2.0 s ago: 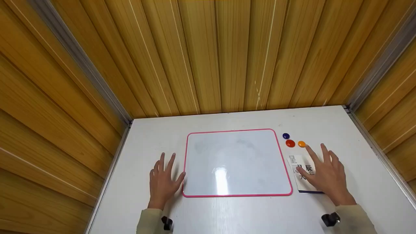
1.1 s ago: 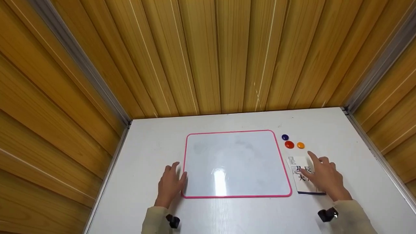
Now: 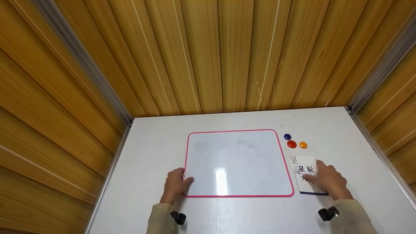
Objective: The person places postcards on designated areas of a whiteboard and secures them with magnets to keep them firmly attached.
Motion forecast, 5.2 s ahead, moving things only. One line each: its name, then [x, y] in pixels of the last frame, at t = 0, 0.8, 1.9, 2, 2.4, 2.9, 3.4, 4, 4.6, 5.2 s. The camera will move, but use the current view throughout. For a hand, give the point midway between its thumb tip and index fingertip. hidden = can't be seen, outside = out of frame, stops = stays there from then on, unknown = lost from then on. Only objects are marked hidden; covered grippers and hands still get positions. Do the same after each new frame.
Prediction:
white postcard with black characters: [307, 174] [308, 174] [309, 170] [309, 169] [309, 167] [309, 166] [307, 164] [303, 159] [300, 157] [294, 156]
right hand: [315, 172] [316, 176] [325, 167] [325, 166] [325, 163] [325, 162] [324, 159] [319, 155] [314, 154] [308, 152]

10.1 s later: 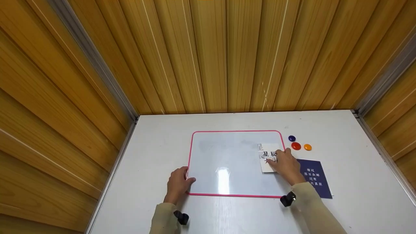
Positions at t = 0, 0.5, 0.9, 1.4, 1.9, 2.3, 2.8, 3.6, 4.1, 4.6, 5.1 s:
right hand: [276, 160] [276, 160] [276, 160] [276, 160] [276, 159] [276, 158] [276, 156] [278, 153] [283, 151] [291, 148] [298, 147]

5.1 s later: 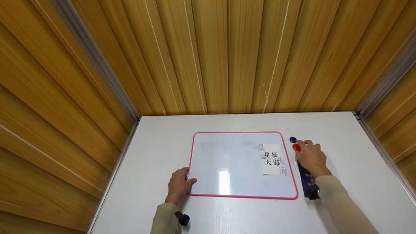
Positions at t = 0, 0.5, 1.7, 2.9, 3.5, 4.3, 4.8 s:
orange round magnet: hidden hidden [308, 149] [309, 148] [307, 147] [296, 145] [289, 142]
right hand: [300, 149] [306, 148] [310, 150] [310, 149] [307, 149] [297, 145] [291, 144]

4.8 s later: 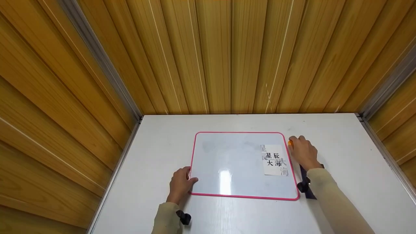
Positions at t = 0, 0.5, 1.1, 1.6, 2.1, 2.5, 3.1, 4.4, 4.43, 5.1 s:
orange round magnet: [291, 143] [286, 142] [280, 142] [275, 142] [272, 142] stops
right hand: [293, 145] [288, 144] [281, 143] [276, 144] stops

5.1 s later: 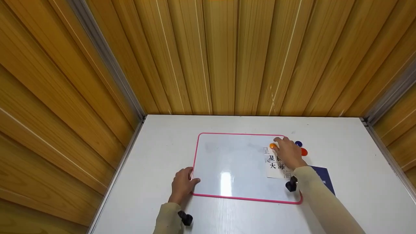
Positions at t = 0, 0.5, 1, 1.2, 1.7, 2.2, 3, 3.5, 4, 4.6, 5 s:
right hand: [276, 146] [283, 147] [294, 149] [298, 151] [308, 160] [320, 171] [321, 181] [322, 184] stops

